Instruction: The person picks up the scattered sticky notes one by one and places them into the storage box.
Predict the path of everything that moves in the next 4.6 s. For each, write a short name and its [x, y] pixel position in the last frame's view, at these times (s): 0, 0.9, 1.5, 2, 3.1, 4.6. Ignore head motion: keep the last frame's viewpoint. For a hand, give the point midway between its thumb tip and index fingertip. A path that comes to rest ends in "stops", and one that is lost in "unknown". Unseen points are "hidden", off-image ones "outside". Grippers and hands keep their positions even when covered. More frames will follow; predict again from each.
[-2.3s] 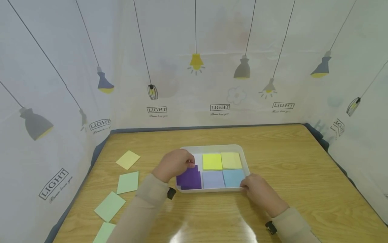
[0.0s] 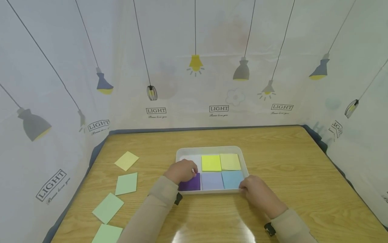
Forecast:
left hand: [197, 172] [194, 171] [188, 170] [177, 170] [151, 175] [137, 173]

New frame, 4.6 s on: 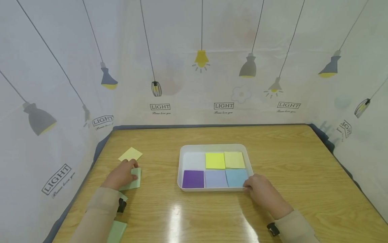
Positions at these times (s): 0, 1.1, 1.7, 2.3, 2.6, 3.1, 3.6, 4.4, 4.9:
light green sticky note: [133, 180] [142, 171] [153, 166] [172, 160] [180, 159] [190, 160] [197, 161] stops
left hand: [141, 170] [149, 159] [159, 153] [174, 151] [183, 149] [192, 150] [199, 151] stops

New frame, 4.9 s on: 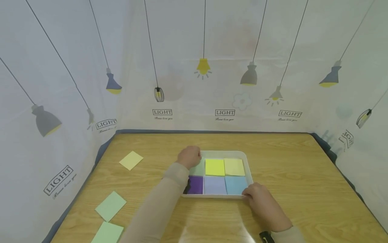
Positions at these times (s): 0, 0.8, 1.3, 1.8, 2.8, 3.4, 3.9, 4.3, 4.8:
left hand: [200, 156] [198, 158] [200, 156] [199, 157] [184, 163] [171, 169] [150, 175] [134, 181] [121, 188]

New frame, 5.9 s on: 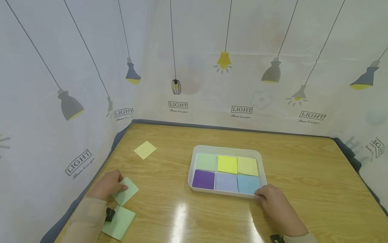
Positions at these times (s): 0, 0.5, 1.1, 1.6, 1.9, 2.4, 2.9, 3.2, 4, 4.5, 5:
light green sticky note: [125, 192] [129, 186] [140, 174] [151, 167] [161, 162] [183, 157] [199, 157] [201, 159] [207, 163] stops
left hand: [128, 181] [133, 175] [145, 166] [157, 159] [168, 155] [186, 152] [199, 153] [201, 154] [209, 156] [211, 154] [212, 150]

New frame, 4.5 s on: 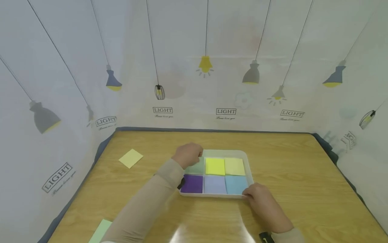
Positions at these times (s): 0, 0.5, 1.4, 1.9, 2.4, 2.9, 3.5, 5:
left hand: [198, 157] [198, 153] [199, 153] [196, 158] [191, 162] [176, 168] [155, 183] [121, 221]

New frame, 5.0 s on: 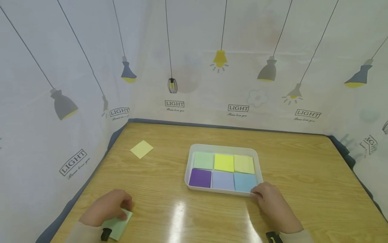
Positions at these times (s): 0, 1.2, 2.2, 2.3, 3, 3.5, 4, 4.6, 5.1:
light green sticky note pad: [118, 224] [129, 209] [155, 186] [157, 185] [174, 170] [190, 163] [200, 161] [202, 161] [205, 162]
left hand: [132, 210] [142, 194] [162, 177] [164, 175] [181, 160] [197, 152] [206, 151] [208, 151] [211, 150]

